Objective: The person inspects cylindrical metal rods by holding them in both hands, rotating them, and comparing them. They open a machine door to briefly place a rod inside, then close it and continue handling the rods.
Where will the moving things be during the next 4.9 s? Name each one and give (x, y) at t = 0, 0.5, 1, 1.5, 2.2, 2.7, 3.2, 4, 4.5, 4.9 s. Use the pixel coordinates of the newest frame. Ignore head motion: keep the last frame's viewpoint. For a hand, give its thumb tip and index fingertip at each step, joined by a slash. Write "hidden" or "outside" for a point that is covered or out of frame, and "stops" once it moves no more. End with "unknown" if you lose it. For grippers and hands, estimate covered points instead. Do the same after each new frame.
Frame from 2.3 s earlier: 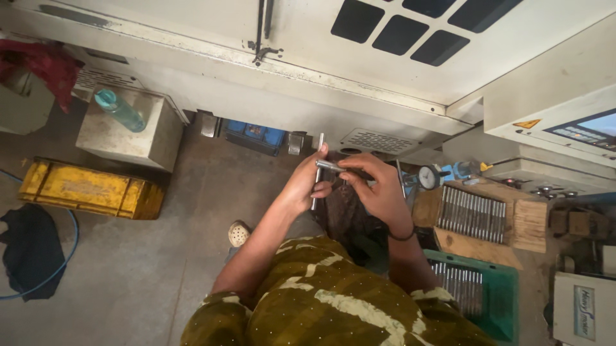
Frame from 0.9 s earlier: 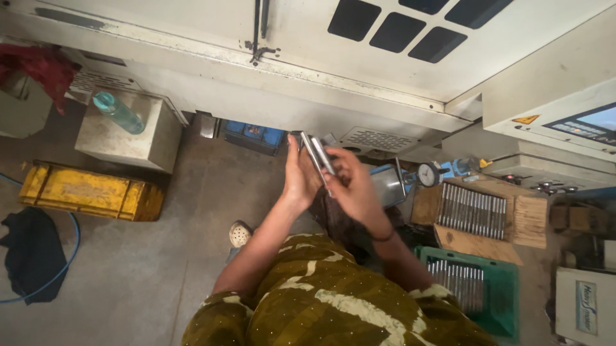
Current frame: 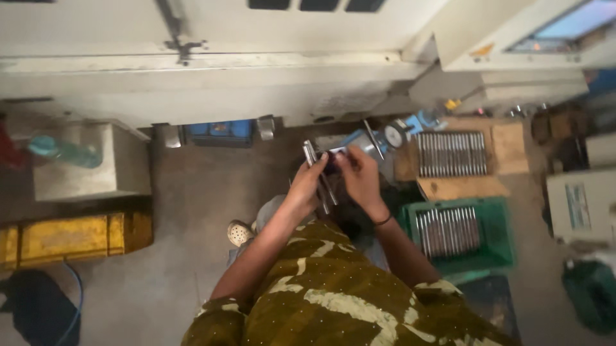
shiny machined steel rod: (316, 179) (327, 187) (331, 187) (334, 189) (423, 159) (402, 166) hidden hidden hidden hidden
shiny machined steel rod: (321, 173) (333, 183) (338, 184) (340, 190) (428, 161) (407, 166) hidden hidden hidden hidden
small dark gauge plate: (334, 160) (364, 198) (369, 187) hidden hidden hidden hidden hidden hidden hidden
left hand: (323, 153)/(330, 154) (333, 168)/(338, 168) (330, 168)/(342, 168) (335, 183)/(342, 177) (341, 167)/(355, 173) (322, 166)/(337, 171) (346, 168)/(359, 174) (346, 172)/(358, 178) (348, 171)/(362, 174) (349, 163)/(364, 166)
right hand: (340, 155)/(339, 153) (369, 188)/(367, 192) (366, 184)/(371, 179) (333, 201)/(334, 191) (416, 161)/(420, 157) (398, 162)/(404, 155) (458, 200)/(456, 192) (436, 226)/(446, 226) (443, 219)/(448, 222) (462, 218)/(464, 219)

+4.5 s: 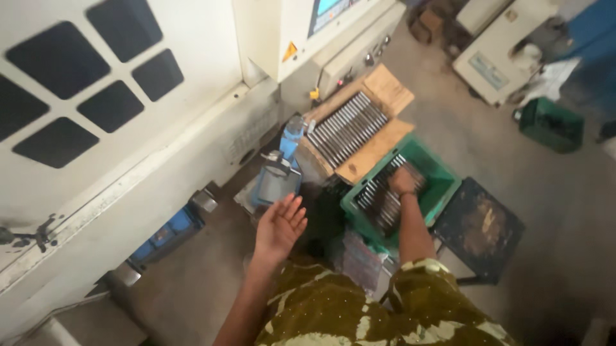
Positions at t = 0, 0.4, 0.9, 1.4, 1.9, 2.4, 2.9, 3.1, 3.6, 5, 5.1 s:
dull steel rod with turned tip: hidden hidden hidden (159, 271) (173, 277) (212, 269) (199, 236) (201, 248) (202, 252) (158, 270) (158, 284)
dull steel rod with turned tip: hidden hidden hidden (164, 259) (176, 265) (219, 258) (204, 225) (208, 236) (207, 246) (206, 233) (213, 239)
left hand: (277, 204)/(291, 197) (272, 197)/(287, 189) (243, 201)/(281, 192) (123, 266)/(125, 240) (136, 262)/(145, 246) (165, 241)/(186, 239) (213, 242)/(168, 218) (210, 247)/(171, 219) (202, 255)/(174, 223) (176, 252)/(171, 243) (184, 254)/(176, 245)
right hand: (387, 173)/(393, 171) (397, 164)/(400, 162) (284, 201)/(269, 199) (212, 258)/(187, 266) (200, 261)/(173, 271) (197, 266)/(187, 276) (194, 231)/(186, 227) (196, 237)/(186, 230) (200, 241)/(185, 226) (221, 238)/(209, 242) (223, 244)/(211, 248)

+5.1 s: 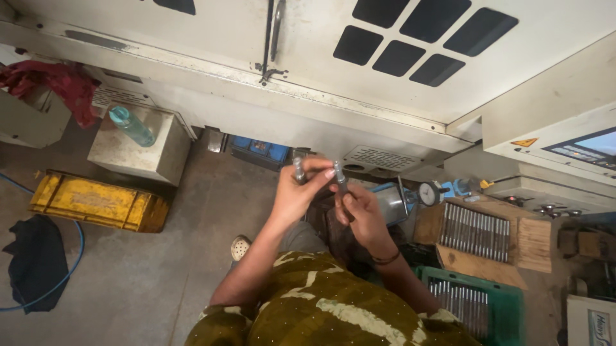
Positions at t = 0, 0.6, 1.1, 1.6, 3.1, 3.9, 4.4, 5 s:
dull steel rod with turned tip: (299, 171) (303, 194) (305, 179) (311, 163) (310, 111) (289, 87) (270, 69) (236, 13)
dull steel rod with turned tip: (343, 186) (349, 197) (335, 180) (337, 187) (336, 116) (329, 88) (317, 90) (292, 67)
left hand: (331, 173)/(334, 164) (339, 200)/(341, 192) (333, 179)/(329, 167) (308, 166)/(313, 157) (336, 116)/(333, 103) (319, 86)/(319, 76) (270, 55)/(282, 56) (237, 5)/(248, 5)
right hand: (346, 196)/(333, 189) (344, 200)/(331, 191) (332, 202)/(329, 191) (333, 198)/(325, 190) (349, 101)/(333, 104) (350, 85)/(327, 89) (340, 82)/(324, 84) (319, 60)/(303, 60)

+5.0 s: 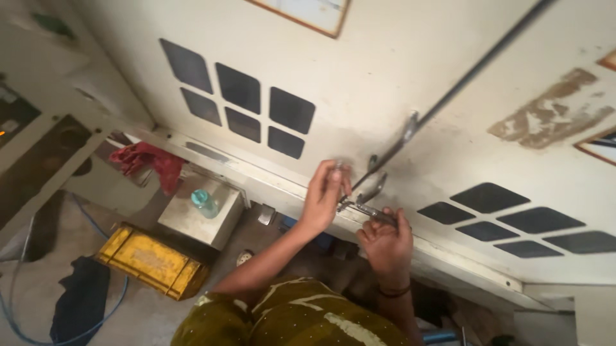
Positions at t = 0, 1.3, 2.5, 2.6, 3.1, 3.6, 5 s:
dull steel rod with turned tip: (338, 175) (339, 203) (402, 284) (398, 287) (366, 229) (424, 345) (390, 220)
dull steel rod with turned tip: (373, 213) (381, 238) (417, 243) (412, 248) (400, 252) (429, 291) (422, 257)
left hand: (341, 172)/(349, 167) (352, 185)/(364, 190) (434, 302)/(449, 284) (432, 303)/(444, 285) (407, 238)/(396, 233) outside/(450, 336) (428, 237)/(428, 227)
right hand: (401, 212)/(386, 213) (407, 234)/(391, 238) (422, 210)/(403, 218) (418, 214)/(397, 226) (458, 305)/(428, 293) (410, 281)/(416, 256) (430, 258)/(405, 271)

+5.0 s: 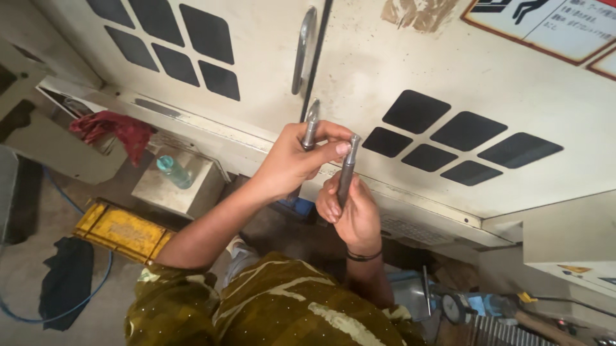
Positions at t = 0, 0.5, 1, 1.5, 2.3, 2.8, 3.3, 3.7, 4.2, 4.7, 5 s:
dull steel rod with turned tip: (310, 134) (349, 159) (356, 197) (334, 163) (341, 175) (325, 149) (324, 153) (313, 136) (275, 92) (304, 105) (291, 99)
dull steel rod with turned tip: (347, 173) (358, 150) (368, 168) (349, 177) (367, 173) (363, 184) (359, 179) (368, 164) (376, 149) (351, 140) (338, 142)
white sliding machine door with long handle: (197, 38) (197, 38) (197, 38) (197, 38) (197, 38) (197, 38) (197, 38) (197, 38) (197, 38) (197, 38) outside
white sliding machine door with torn sticker: (467, 96) (467, 96) (467, 96) (467, 96) (467, 96) (467, 96) (467, 96) (467, 96) (467, 96) (467, 96) (484, 77)
left hand: (345, 147)/(351, 141) (356, 160)/(365, 140) (359, 197)/(364, 189) (342, 149)/(352, 139) (340, 148)/(358, 159) (341, 143)/(349, 152) (346, 153)/(352, 153) (337, 137)/(342, 140) (291, 83)/(303, 96) (319, 99)/(328, 114) (305, 96)/(313, 112)
right hand: (360, 176)/(335, 190) (328, 181)/(335, 148) (350, 171)/(347, 163) (331, 184)/(323, 180) (355, 189)/(340, 189) (355, 193)/(349, 177) (353, 197)/(358, 173) (390, 181)/(374, 157) (406, 158)/(381, 140) (378, 144)/(358, 133) (364, 151)/(344, 138)

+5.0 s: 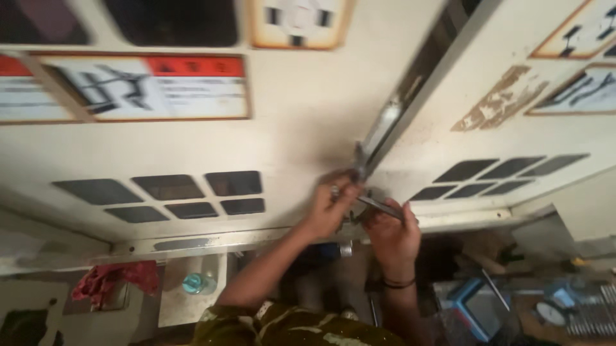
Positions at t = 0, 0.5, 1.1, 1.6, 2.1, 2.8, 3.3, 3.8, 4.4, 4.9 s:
dull steel rod with turned tip: (335, 192) (219, 213) (109, 217) (82, 209) (65, 213) (61, 211) (55, 212) (50, 218) (43, 219) (46, 212)
dull steel rod with turned tip: (382, 207) (318, 201) (239, 155) hidden hidden (181, 98) (187, 98) stops
shiny machined steel rod: hidden hidden (171, 105) (180, 99) (216, 108) (189, 113) (197, 120) stops
white sliding machine door with long handle: (193, 135) (117, 144) (9, 170) outside outside outside outside outside outside outside
white sliding machine door with torn sticker: (525, 130) (499, 136) (385, 171) stops
left hand: (353, 188)/(358, 195) (230, 198)/(242, 207) (104, 193)/(114, 188) (69, 187)/(74, 183) (51, 192)/(60, 188) (48, 192)/(53, 189) (39, 192)/(47, 189) (34, 198)/(50, 195) (30, 198)/(41, 196) (32, 193)/(42, 188)
right hand: (410, 206)/(389, 202) (348, 192)/(324, 196) (256, 145)/(241, 151) (194, 85)/(195, 99) (238, 83)/(220, 87) (200, 76)/(182, 95) (193, 106)/(200, 87) stops

